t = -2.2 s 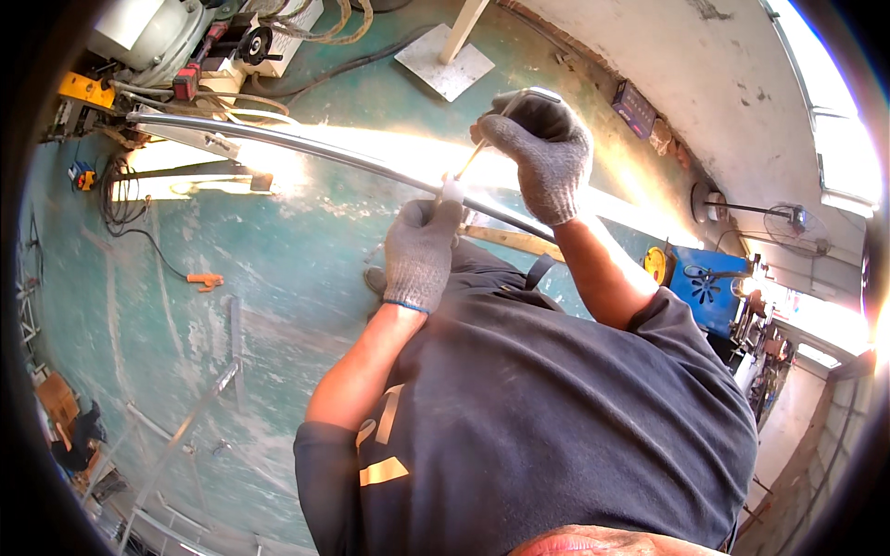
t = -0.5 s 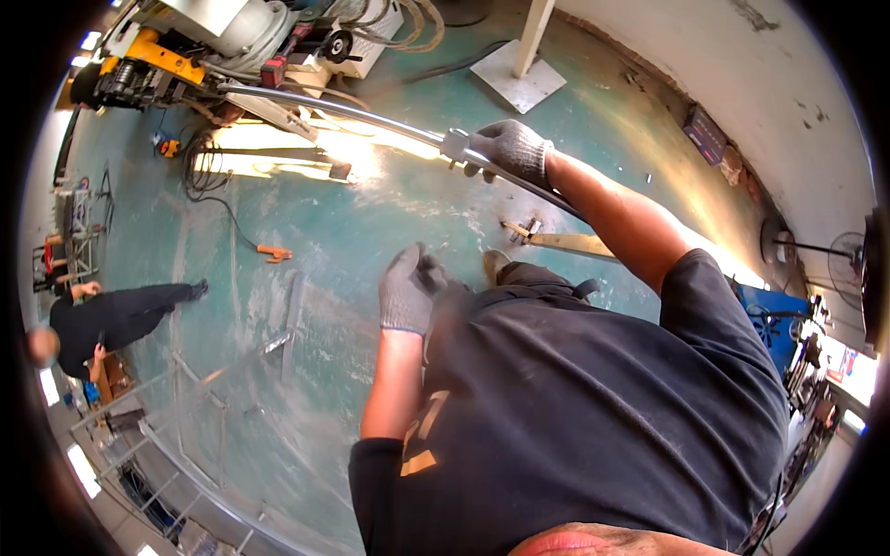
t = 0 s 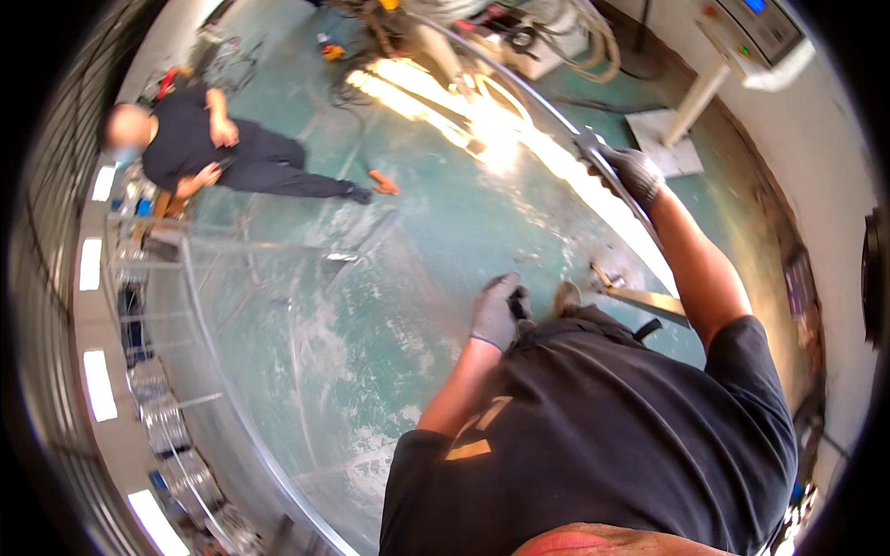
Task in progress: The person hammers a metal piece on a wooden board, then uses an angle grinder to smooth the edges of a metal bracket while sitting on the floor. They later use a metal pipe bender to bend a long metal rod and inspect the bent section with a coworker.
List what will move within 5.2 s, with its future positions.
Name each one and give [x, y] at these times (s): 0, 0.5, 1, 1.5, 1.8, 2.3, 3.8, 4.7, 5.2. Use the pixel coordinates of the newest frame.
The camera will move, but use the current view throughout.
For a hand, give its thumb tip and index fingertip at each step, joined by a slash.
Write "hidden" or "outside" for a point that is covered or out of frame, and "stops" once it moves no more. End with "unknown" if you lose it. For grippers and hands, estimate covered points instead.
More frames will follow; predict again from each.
long metal tube: [563, 121] [575, 125] [551, 129] [554, 130] [563, 136] [570, 139] [669, 299] [650, 298] [624, 274]
L-shaped hex key: hidden hidden hidden [592, 136] [595, 136] [596, 128] [716, 367] [759, 326] [743, 247]
left hand: [509, 276]/[516, 281] [496, 334]/[502, 336] [505, 345]/[506, 345] [523, 348]/[522, 344] [531, 343]/[532, 340] [531, 353]/[533, 352] [678, 368]/[679, 368] [700, 372]/[695, 370] [686, 335]/[672, 347]
right hand: [592, 146]/[585, 163] [598, 141]/[589, 155] [580, 153]/[573, 160] [581, 152]/[579, 166] [586, 153]/[582, 165] [586, 145]/[585, 155] [711, 383]/[708, 380] [762, 335]/[755, 330] [739, 248]/[733, 241]

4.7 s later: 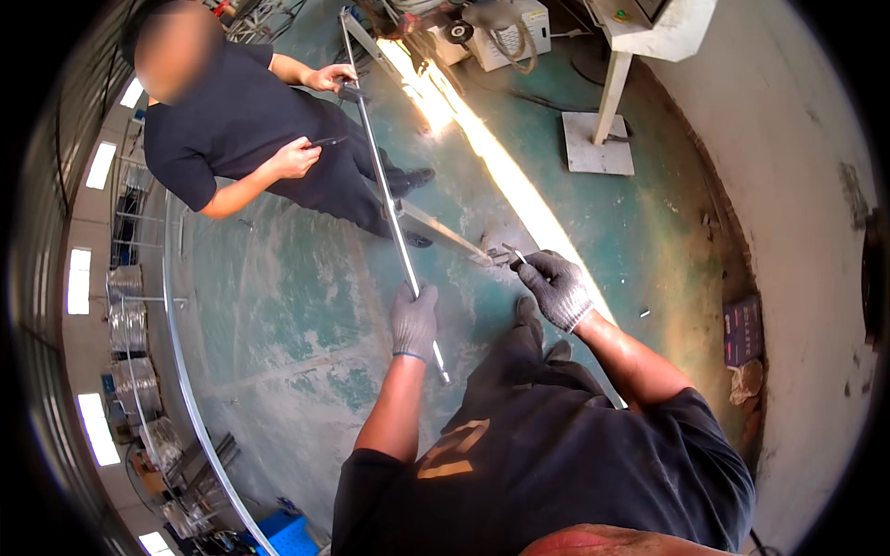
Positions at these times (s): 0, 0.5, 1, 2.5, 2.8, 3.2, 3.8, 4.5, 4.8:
long metal tube: [387, 197] [383, 178] [377, 176] [366, 136] [367, 142] [369, 150] stops
L-shaped hex key: [521, 260] [530, 179] [488, 133] [450, 117] [462, 97] [454, 95] [456, 96] [451, 88] [450, 88]
left hand: [431, 286]/[429, 285] [418, 241]/[413, 255] [404, 238]/[402, 253] [385, 184]/[376, 192] stops
right hand: [520, 269]/[520, 266] [517, 176]/[517, 172] [472, 124]/[476, 131] [445, 101]/[435, 98] [443, 93]/[437, 89] [449, 107]/[448, 105] [452, 113]/[456, 113] stops

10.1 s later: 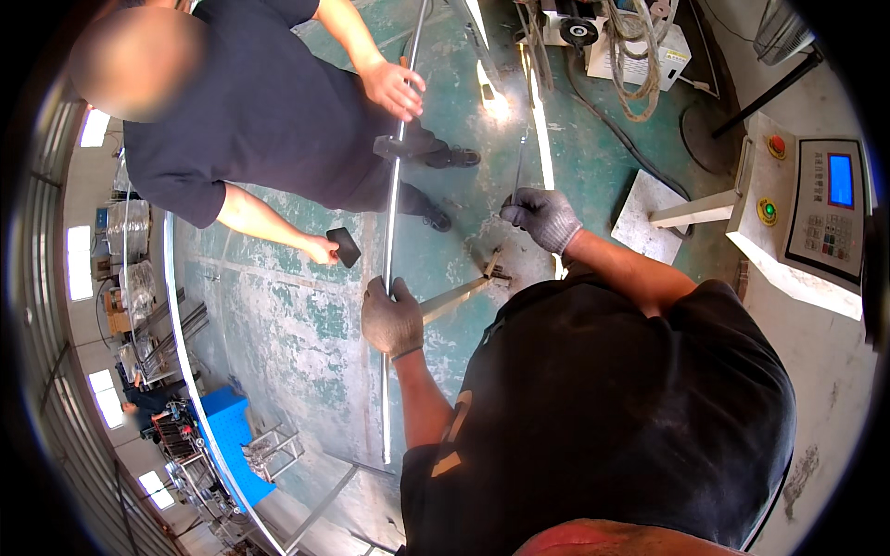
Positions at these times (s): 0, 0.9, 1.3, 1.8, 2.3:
long metal tube: [392, 217] [391, 217] [389, 219] [390, 219] [385, 404]
L-shaped hex key: [519, 172] [452, 147] [473, 182] [474, 158] hidden
right hand: [503, 215]/[507, 213] [456, 192]/[458, 177] [479, 217]/[480, 210] [465, 197]/[473, 191] [467, 183]/[476, 182]

